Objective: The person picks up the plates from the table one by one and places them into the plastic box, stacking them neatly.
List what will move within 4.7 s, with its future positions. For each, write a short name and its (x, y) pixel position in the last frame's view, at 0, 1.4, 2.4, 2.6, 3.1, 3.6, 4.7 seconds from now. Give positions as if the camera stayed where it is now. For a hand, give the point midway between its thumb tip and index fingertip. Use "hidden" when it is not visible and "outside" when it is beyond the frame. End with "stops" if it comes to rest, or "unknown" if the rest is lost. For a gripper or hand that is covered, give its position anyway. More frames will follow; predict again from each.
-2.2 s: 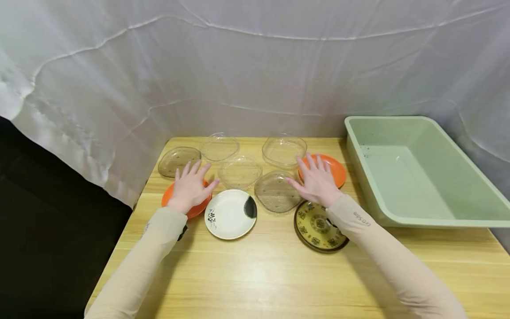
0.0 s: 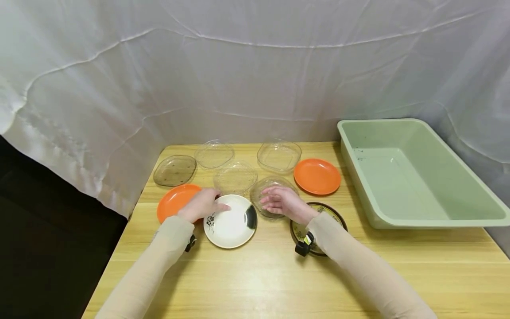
white plate with black patch and floral motif: (230, 222) (232, 225) (245, 208) (251, 204) (261, 195) (268, 191) (279, 191)
left hand: (229, 205) (233, 205) (241, 189) (243, 185) (248, 179) (252, 178) (263, 177)
right hand: (267, 193) (272, 192) (280, 189) (280, 188) (285, 186) (287, 179) (294, 184)

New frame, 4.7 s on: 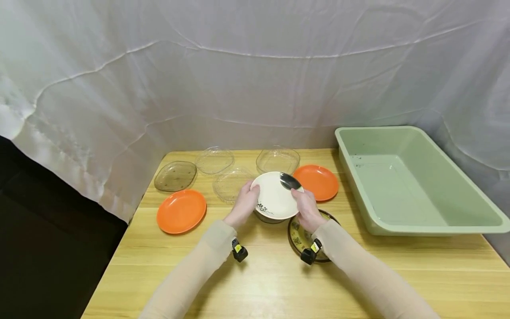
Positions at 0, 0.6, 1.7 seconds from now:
white plate with black patch and floral motif: (277, 196) (283, 195) (300, 186)
left hand: (261, 182) (266, 181) (276, 176)
right hand: (292, 189) (299, 189) (319, 181)

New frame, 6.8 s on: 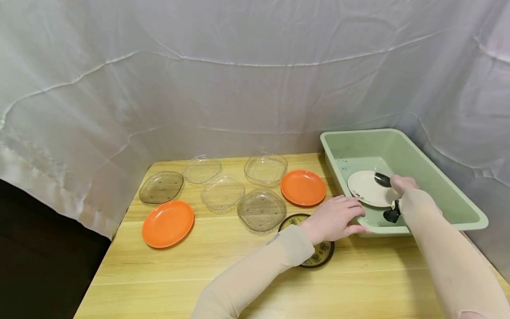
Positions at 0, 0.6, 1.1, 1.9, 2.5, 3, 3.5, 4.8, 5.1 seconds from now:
yellow patterned plate with dark rim: (307, 241) (307, 241) (307, 241) (307, 241) (307, 241) (307, 241) (305, 240) (299, 241) (294, 236)
left hand: (368, 224) (368, 224) (368, 223) (311, 198) (288, 218) (280, 233) (285, 232) (281, 237) (279, 228)

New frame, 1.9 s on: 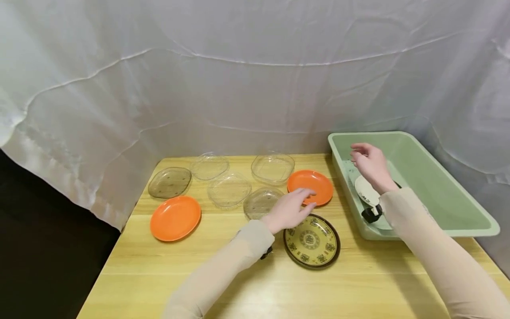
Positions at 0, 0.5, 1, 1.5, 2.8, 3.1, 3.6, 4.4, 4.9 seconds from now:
yellow patterned plate with dark rim: (312, 241) (312, 241) (312, 241) (311, 240) (305, 240) (300, 236) (299, 230) (294, 213) (289, 201)
left hand: (318, 198) (294, 217) (287, 232) (291, 231) (287, 236) (285, 226) (287, 216) (280, 202) (273, 195)
right hand: (353, 148) (328, 159) (312, 179) (309, 193) (313, 198) (318, 196) (321, 196) (318, 194) (313, 193)

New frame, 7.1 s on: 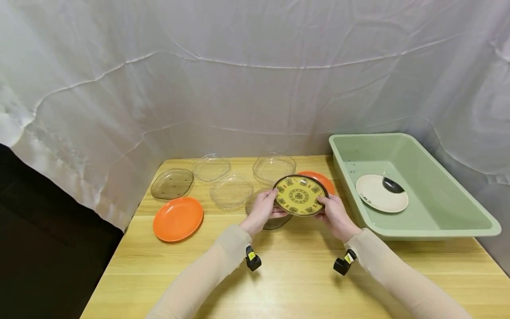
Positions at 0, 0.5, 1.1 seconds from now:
yellow patterned plate with dark rim: (300, 196) (302, 192) (310, 186)
right hand: (316, 195) (318, 192) (326, 186)

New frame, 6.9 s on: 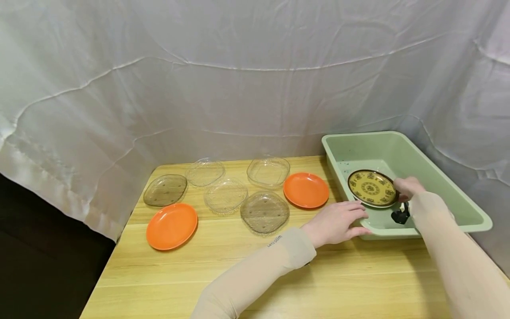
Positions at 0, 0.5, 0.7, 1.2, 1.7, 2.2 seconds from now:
left hand: (370, 224) (370, 224) (369, 224) (336, 204) (298, 187) (292, 187)

